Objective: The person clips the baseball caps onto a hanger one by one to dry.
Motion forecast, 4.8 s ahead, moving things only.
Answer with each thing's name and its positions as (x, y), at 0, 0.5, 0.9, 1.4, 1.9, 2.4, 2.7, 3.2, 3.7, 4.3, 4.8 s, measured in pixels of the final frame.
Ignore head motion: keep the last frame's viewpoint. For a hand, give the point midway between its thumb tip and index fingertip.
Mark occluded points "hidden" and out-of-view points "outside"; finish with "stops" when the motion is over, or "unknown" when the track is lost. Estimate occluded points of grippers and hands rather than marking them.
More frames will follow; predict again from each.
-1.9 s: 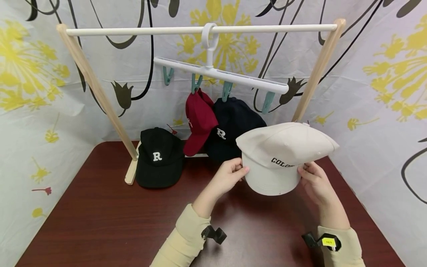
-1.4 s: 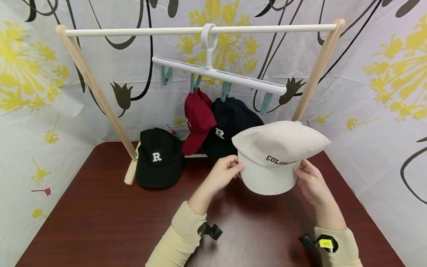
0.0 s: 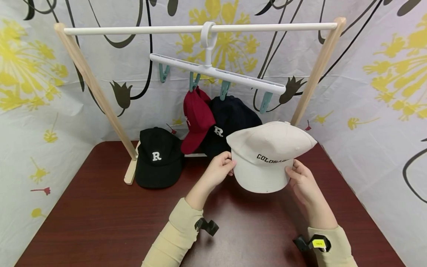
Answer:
white Colorado baseball cap: (268, 154) (265, 155) (263, 154) (260, 153) (260, 151) (259, 152) (258, 151) (256, 153) (253, 153) (250, 153) (247, 152)
left hand: (240, 163) (237, 163) (236, 161) (234, 159) (233, 158) (232, 157) (231, 156) (229, 157) (227, 158) (225, 159) (223, 159)
right hand: (288, 163) (285, 164) (284, 163) (284, 163) (287, 161) (288, 153) (288, 150) (294, 141) (301, 116) (285, 101) (274, 99)

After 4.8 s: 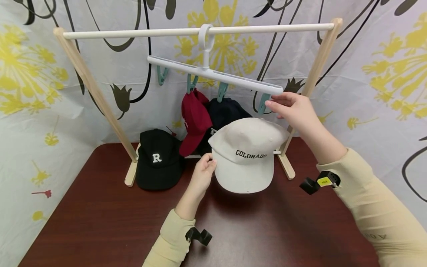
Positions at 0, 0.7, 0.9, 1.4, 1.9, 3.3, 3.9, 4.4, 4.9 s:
white Colorado baseball cap: (246, 153) (243, 153) (242, 153) (242, 153) (240, 152) (236, 150) (234, 149) (236, 149) (240, 149)
left hand: (222, 160) (220, 159) (219, 159) (219, 159) (218, 160) (214, 156) (213, 157) (214, 157) (220, 161)

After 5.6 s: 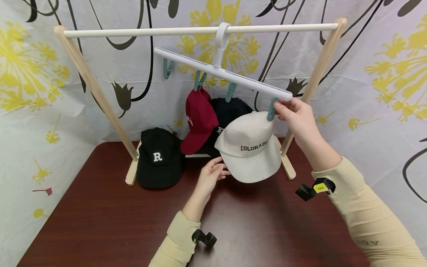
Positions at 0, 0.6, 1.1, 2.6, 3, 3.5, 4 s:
left hand: (227, 162) (225, 164) (217, 165) (186, 164) (173, 165) (157, 166) (144, 165)
right hand: (278, 103) (283, 103) (286, 108) (285, 120) (280, 125) (269, 133) (252, 144)

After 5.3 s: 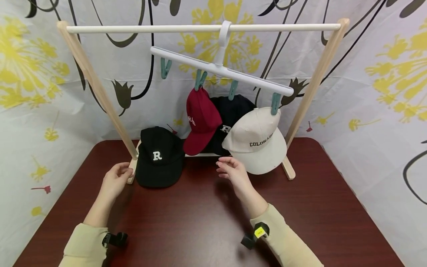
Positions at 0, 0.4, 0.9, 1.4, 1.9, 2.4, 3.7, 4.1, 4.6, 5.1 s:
left hand: (134, 165) (137, 165) (140, 164) (141, 166) (141, 167) (143, 166) (144, 167) (142, 169) (143, 171) (144, 173)
right hand: (222, 162) (214, 165) (205, 168) (198, 170) (191, 170) (186, 170) (186, 169) (187, 170) stops

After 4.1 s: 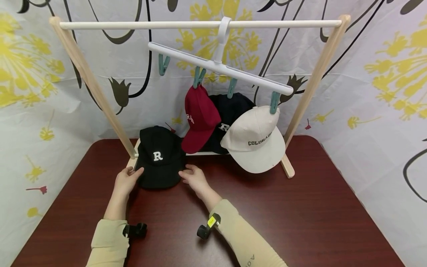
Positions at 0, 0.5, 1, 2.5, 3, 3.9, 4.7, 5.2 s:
black baseball cap with white R: (160, 157) (161, 158) (161, 158) (158, 161) (157, 160) (155, 160) (153, 159) (152, 158)

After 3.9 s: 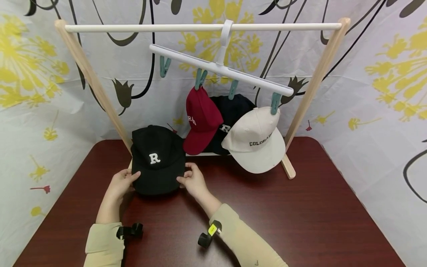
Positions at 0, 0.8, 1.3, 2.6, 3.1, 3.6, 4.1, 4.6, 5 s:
black baseball cap with white R: (157, 160) (155, 159) (154, 159) (145, 156) (145, 153) (146, 151) (147, 148) (148, 144) (148, 142)
left hand: (143, 172) (139, 168) (135, 167) (123, 165) (124, 164) (128, 163) (130, 162) (130, 157) (129, 154)
right hand: (184, 171) (182, 172) (180, 173) (173, 175) (174, 173) (176, 170) (180, 164) (181, 161) (182, 159)

